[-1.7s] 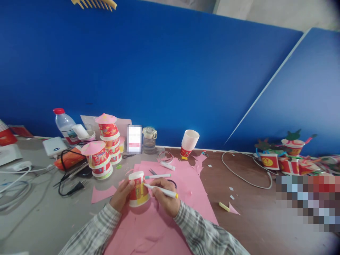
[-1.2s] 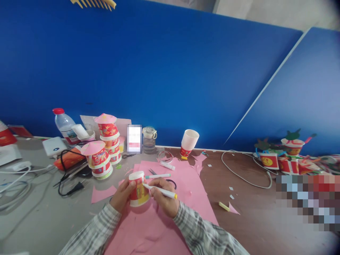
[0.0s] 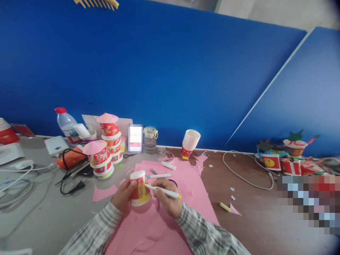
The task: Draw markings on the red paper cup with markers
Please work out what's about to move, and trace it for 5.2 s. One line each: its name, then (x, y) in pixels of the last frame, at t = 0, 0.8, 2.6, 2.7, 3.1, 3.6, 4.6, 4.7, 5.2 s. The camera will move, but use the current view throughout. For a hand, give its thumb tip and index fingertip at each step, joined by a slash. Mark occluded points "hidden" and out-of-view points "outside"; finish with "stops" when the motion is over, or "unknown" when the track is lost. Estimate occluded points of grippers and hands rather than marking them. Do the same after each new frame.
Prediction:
red paper cup: (139, 188) (139, 188) hidden hidden (122, 174) (141, 187) stops
white marker with yellow end: (164, 191) (163, 190) (166, 178) (167, 177) (168, 178) (168, 178) (177, 175) (188, 182) (219, 206)
yellow marker cap: (225, 208) (225, 208) (225, 208) (225, 208) (225, 208) (225, 208) (225, 208) (220, 207) (190, 207)
right hand: (155, 189)/(152, 187) (156, 187)/(152, 184) (165, 181)/(160, 168) (165, 179)/(162, 166) (164, 177)/(161, 166) (164, 178)/(162, 166) (173, 178)/(171, 165) (185, 185)/(180, 171) (220, 209)/(209, 198)

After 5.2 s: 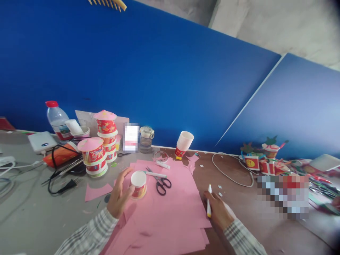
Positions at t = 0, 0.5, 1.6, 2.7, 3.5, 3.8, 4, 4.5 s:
red paper cup: (139, 184) (139, 182) (139, 182) (139, 183) (143, 189) stops
white marker with yellow end: (209, 202) (166, 203) (168, 187) hidden (169, 161) stops
yellow marker cap: (185, 201) (152, 201) (140, 190) hidden (168, 158) stops
white marker with green end: (156, 174) (156, 174) (156, 174) (156, 174) (155, 168) (157, 165) (156, 168) (159, 162)
green marker cap: hidden hidden hidden hidden (143, 171) (144, 165) (140, 171) (144, 161)
left hand: (133, 184)/(130, 168) (151, 212)/(149, 196) (137, 195)/(141, 188) (146, 190)/(138, 172) (147, 196)/(142, 177) (146, 197)/(142, 177) (147, 196)/(142, 175) (140, 194)/(134, 170)
right hand: (210, 206)/(200, 195) (153, 200)/(154, 194) (164, 186)/(155, 187) unknown

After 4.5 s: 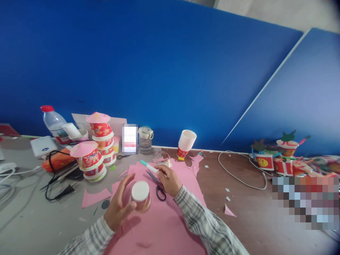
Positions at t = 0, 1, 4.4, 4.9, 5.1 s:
red paper cup: (141, 196) (141, 196) (144, 186) (142, 195) (142, 194)
white marker with green end: (153, 169) (161, 160) (153, 173) (149, 179) (163, 167)
green marker cap: (143, 163) (122, 177) hidden hidden hidden
left hand: (135, 203)/(131, 175) (117, 181)/(119, 178) unknown
right hand: (158, 172)/(154, 168) (166, 168)/(160, 160) (145, 204)/(151, 166) (145, 214)/(145, 172) (157, 185)/(156, 165)

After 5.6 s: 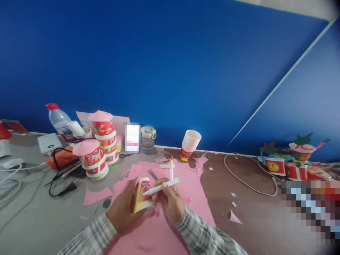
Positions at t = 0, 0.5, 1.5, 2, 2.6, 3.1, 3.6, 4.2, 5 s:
left hand: (150, 208)/(141, 177) (150, 209)/(142, 178) (150, 211)/(142, 178) stops
right hand: (163, 184)/(156, 186) (159, 187)/(157, 196) (157, 186)/(157, 196) stops

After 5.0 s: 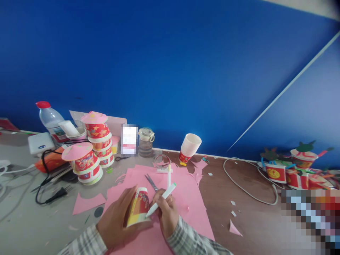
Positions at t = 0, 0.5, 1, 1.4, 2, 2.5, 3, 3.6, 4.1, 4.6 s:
red paper cup: (139, 208) (138, 208) (138, 208) (139, 206) (136, 201) (137, 201) (137, 206) stops
white marker with green end: (161, 200) (162, 200) (162, 200) (169, 193) (154, 220) (148, 229) (161, 219) (161, 204) stops
left hand: (143, 223)/(137, 187) (143, 224)/(137, 188) (144, 225)/(138, 187) (143, 222)/(136, 185) (141, 222)/(131, 181) (139, 216)/(134, 186) (139, 213)/(137, 188) (141, 216)/(138, 188) stops
right hand: (156, 194)/(155, 203) (156, 196)/(155, 204) (158, 196)/(157, 203) (167, 187)/(157, 185) (147, 211)/(144, 201) (143, 222)/(135, 214) (149, 214)/(148, 200) (157, 200)/(150, 204) (157, 200)/(149, 207) (155, 202)/(148, 207)

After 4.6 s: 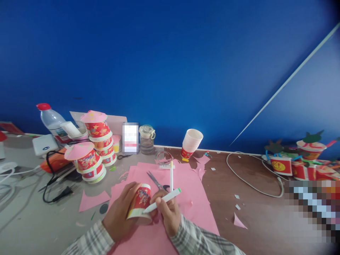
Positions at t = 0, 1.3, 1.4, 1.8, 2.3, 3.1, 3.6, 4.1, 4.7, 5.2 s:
white marker with green end: (162, 200) (164, 193) (164, 193) (164, 194) (164, 195) (165, 196) (164, 198) (168, 196) (164, 202) (164, 201)
right hand: (157, 197)/(151, 203) (160, 190)/(154, 196) (161, 189)/(155, 195) (161, 190)/(154, 195) (161, 190)/(154, 196) (160, 191)/(154, 195) (157, 194)/(153, 197) (163, 190)/(158, 197) (158, 198)/(154, 205) (158, 198)/(153, 203)

